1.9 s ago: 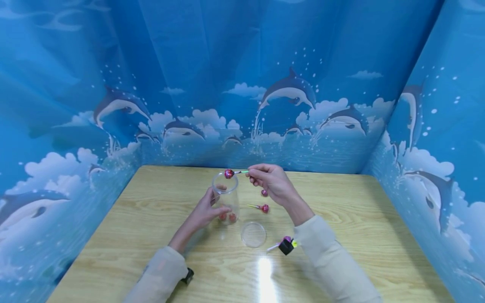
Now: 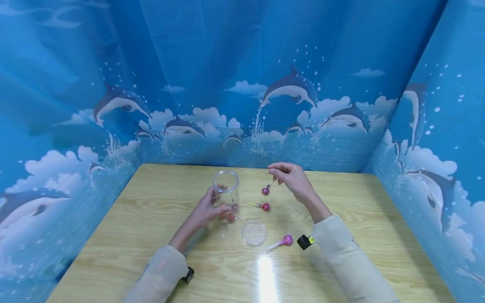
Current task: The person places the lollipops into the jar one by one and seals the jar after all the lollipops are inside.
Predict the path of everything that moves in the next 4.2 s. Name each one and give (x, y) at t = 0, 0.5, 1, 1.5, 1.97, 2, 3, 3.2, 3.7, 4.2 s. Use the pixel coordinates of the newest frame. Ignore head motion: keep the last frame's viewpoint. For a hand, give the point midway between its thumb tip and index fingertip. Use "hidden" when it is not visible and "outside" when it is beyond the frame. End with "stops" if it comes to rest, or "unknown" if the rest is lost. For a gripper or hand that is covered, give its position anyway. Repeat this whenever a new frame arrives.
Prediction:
dark red lollipop with yellow stick: (267, 189) (267, 189) (267, 189) (267, 189) (269, 191) (270, 191) (277, 191) (276, 186) (272, 179) (264, 174)
right hand: (268, 169) (273, 171) (274, 178) (273, 181) (275, 186) (275, 187) (288, 190) (287, 187) (285, 179) (277, 174)

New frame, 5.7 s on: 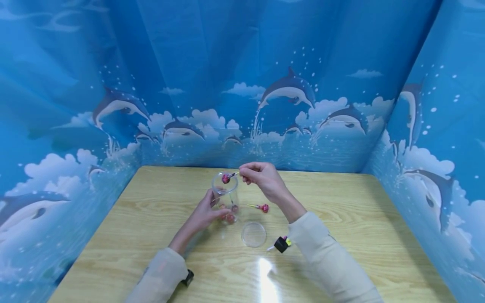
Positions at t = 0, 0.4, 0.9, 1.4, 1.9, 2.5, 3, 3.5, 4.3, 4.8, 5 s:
dark red lollipop with yellow stick: (228, 178) (231, 187) (230, 206) stops
right hand: (239, 170) (233, 168) (240, 167) (254, 172) (267, 184) (269, 198) (267, 203) (268, 209) (271, 203) (273, 208) (276, 208)

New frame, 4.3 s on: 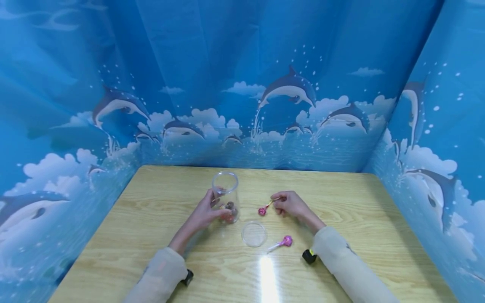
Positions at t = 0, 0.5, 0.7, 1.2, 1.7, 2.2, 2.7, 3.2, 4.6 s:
red lollipop with yellow stick: (264, 210) (265, 210) (264, 207) (271, 200) (272, 186) (264, 176) (246, 176) (231, 176) (225, 203)
right hand: (272, 203) (274, 207) (276, 208) (284, 201) (286, 187) (278, 176) (260, 174) (244, 175) (255, 181)

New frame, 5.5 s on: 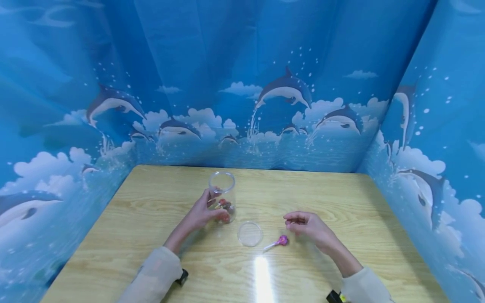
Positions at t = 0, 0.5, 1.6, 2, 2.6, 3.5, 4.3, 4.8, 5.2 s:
pink lollipop with white stick: (280, 242) (279, 242) (281, 234) (281, 233) (282, 233) (289, 206) (275, 189) (265, 182) (251, 175)
right hand: (286, 223) (285, 237) (285, 230) (283, 236) (288, 242) (300, 208) (288, 189) (277, 181) (264, 174)

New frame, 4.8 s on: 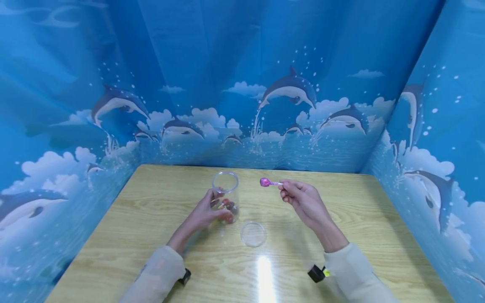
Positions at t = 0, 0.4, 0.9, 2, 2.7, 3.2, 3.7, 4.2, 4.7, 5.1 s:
pink lollipop with white stick: (268, 183) (254, 176) (242, 175) (232, 191) (230, 210) stops
right hand: (281, 182) (268, 175) (255, 172) (232, 175) (251, 187) (259, 206) (259, 220) (260, 231) (258, 237) (257, 236)

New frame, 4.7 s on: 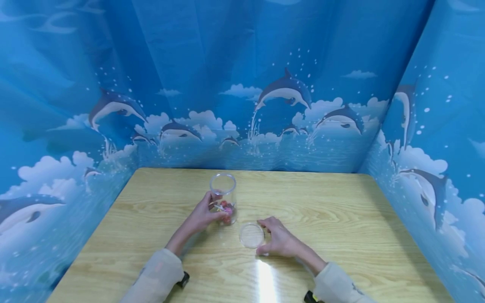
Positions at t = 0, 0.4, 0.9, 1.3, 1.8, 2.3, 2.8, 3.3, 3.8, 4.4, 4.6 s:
clear round jar lid: (252, 235) (251, 235) (251, 234) (252, 207) (249, 190) (248, 185) (247, 180) (244, 176) (230, 174) (222, 181) (223, 182)
right hand: (256, 238) (255, 237) (253, 233) (254, 208) (252, 190) (249, 185) (247, 178) (242, 174) (230, 176) (222, 181) (222, 181)

